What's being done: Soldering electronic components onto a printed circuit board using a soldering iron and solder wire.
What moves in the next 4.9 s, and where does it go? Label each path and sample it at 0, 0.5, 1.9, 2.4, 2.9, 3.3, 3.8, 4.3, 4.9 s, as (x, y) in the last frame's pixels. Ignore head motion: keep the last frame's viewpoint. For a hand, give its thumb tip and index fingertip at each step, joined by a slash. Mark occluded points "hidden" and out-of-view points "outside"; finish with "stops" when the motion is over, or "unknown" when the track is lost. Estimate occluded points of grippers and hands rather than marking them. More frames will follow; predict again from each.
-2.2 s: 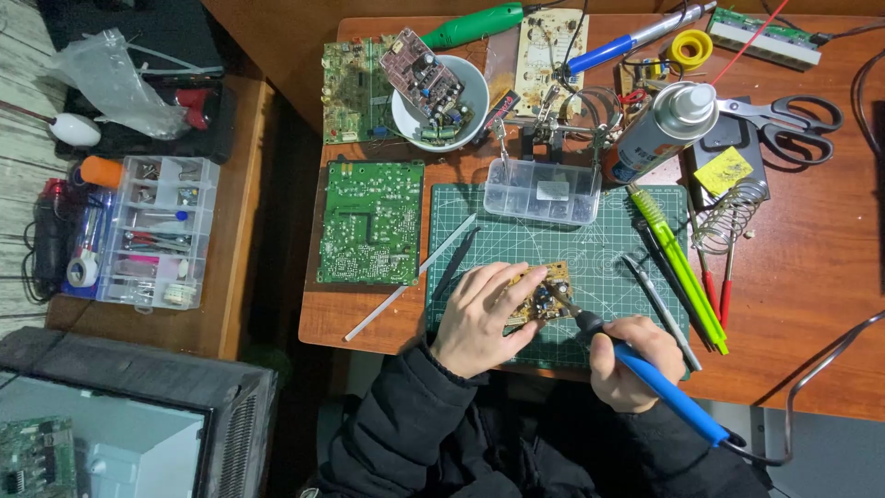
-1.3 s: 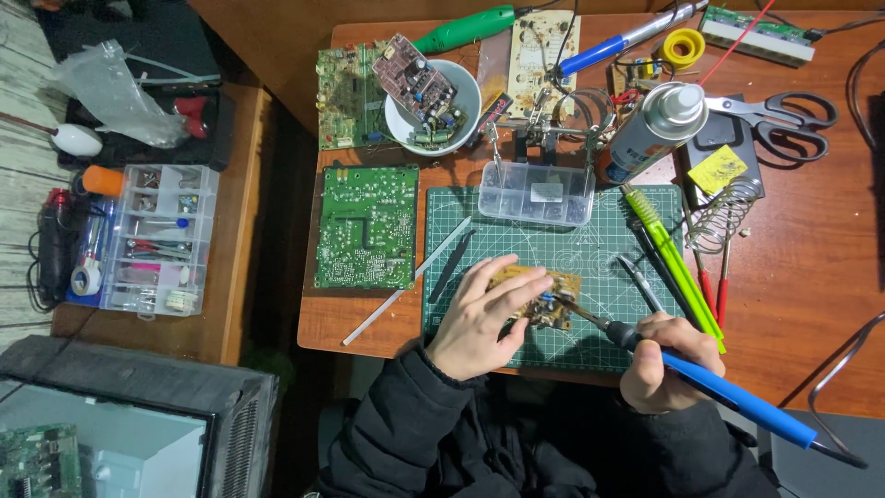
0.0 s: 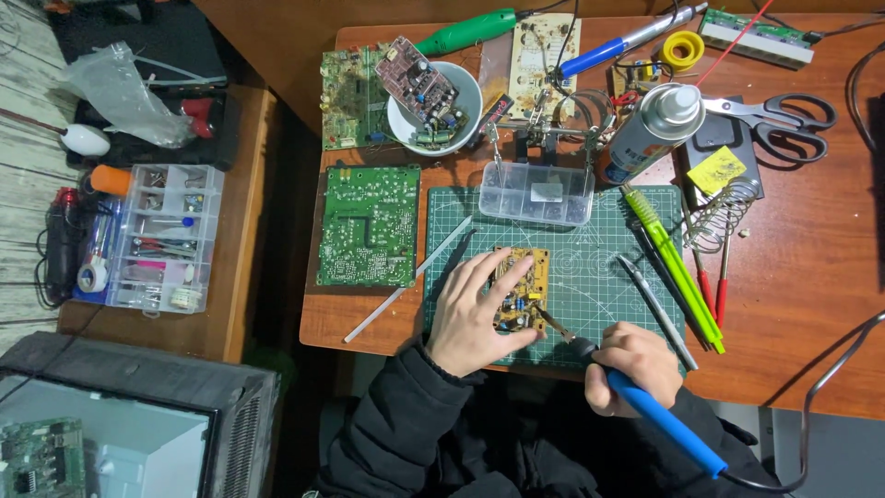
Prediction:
blue-handled soldering iron with black collar: (624, 386) (612, 396) (612, 387) (617, 387) (618, 385) (619, 384) (621, 385) (614, 388) (605, 397)
right hand: (590, 368)/(594, 358) (577, 375)/(583, 362) (577, 371)/(586, 358) (582, 374)/(592, 359) (583, 373)/(592, 357) (584, 363)/(589, 357) (588, 363)/(591, 353) (580, 366)/(586, 356) (566, 381)/(575, 359)

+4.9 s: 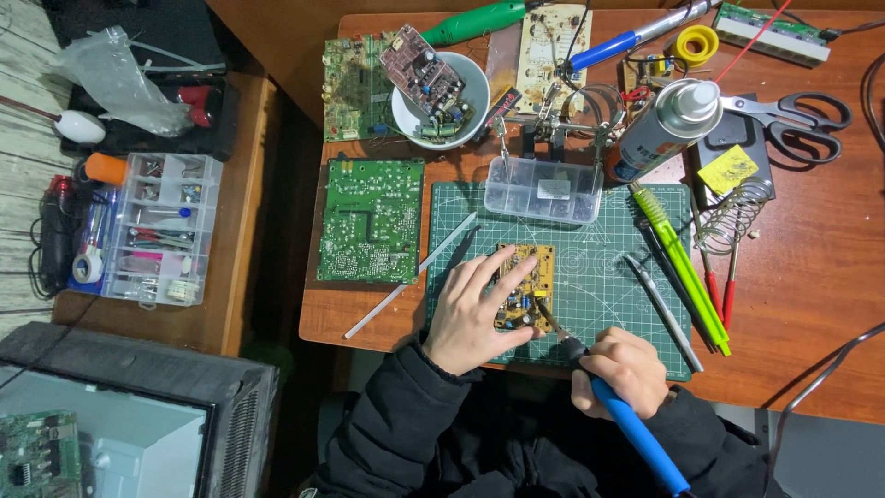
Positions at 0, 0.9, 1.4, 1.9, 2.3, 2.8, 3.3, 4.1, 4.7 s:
blue-handled soldering iron with black collar: (610, 398) (621, 402) (621, 397) (623, 394) (618, 392) (619, 391) (621, 390) stops
right hand: (570, 381)/(580, 359) (587, 373)/(590, 365) (588, 373)/(592, 362) (588, 372)/(593, 362) (582, 367)/(588, 356) (582, 368)/(588, 355) (585, 367)/(592, 355) (589, 366)/(596, 355) (594, 367)/(597, 355)

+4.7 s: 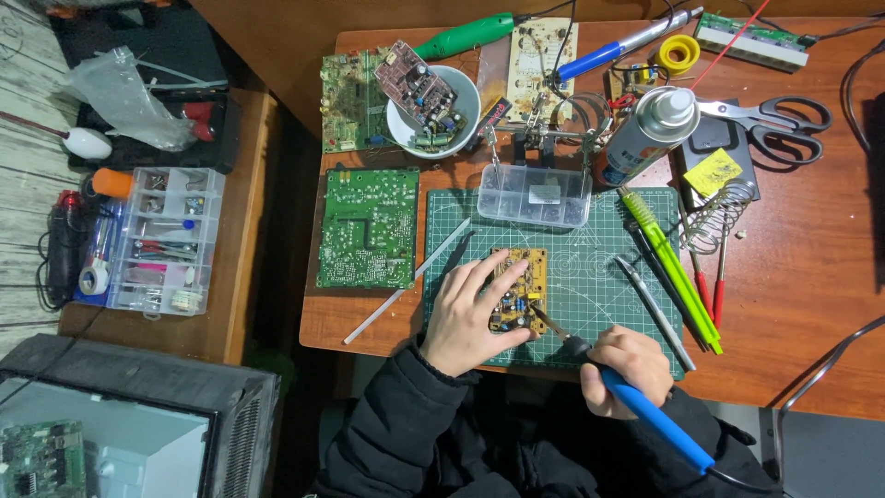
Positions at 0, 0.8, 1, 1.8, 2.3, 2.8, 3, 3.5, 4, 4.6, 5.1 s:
blue-handled soldering iron with black collar: (618, 386) (617, 384) (614, 383) (633, 405) (713, 383) (697, 376) (679, 372) (671, 369) (669, 365) (669, 363) (681, 372)
right hand: (585, 366)/(588, 354) (582, 364)/(585, 353) (579, 364)/(584, 351) (602, 377)/(601, 370) (694, 360)/(704, 353) (669, 346)/(675, 339) (651, 345)/(656, 339) (642, 346)/(645, 337) (637, 340)/(648, 332) (639, 342)/(649, 331) (656, 342)/(661, 337)

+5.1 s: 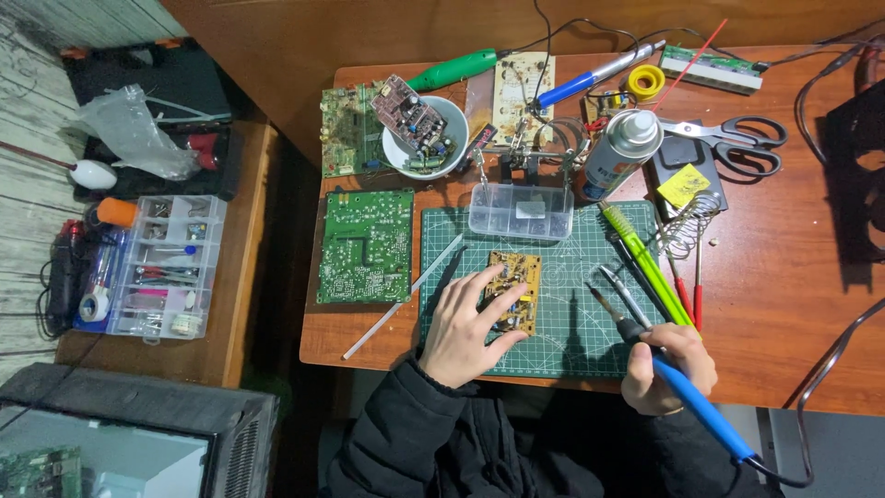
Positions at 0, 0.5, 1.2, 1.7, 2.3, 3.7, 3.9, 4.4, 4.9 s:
blue-handled soldering iron with black collar: (666, 371) (665, 360) (619, 391) (599, 397) (594, 398) (603, 394) (610, 386) (606, 375) (605, 379)
right hand: (642, 342)/(647, 339) (640, 335)/(647, 333) (590, 370)/(599, 361) (569, 371)/(578, 362) (564, 370)/(571, 361) (574, 371)/(576, 364) (580, 364)/(581, 357) (580, 350)/(578, 347) (577, 352)/(577, 348)

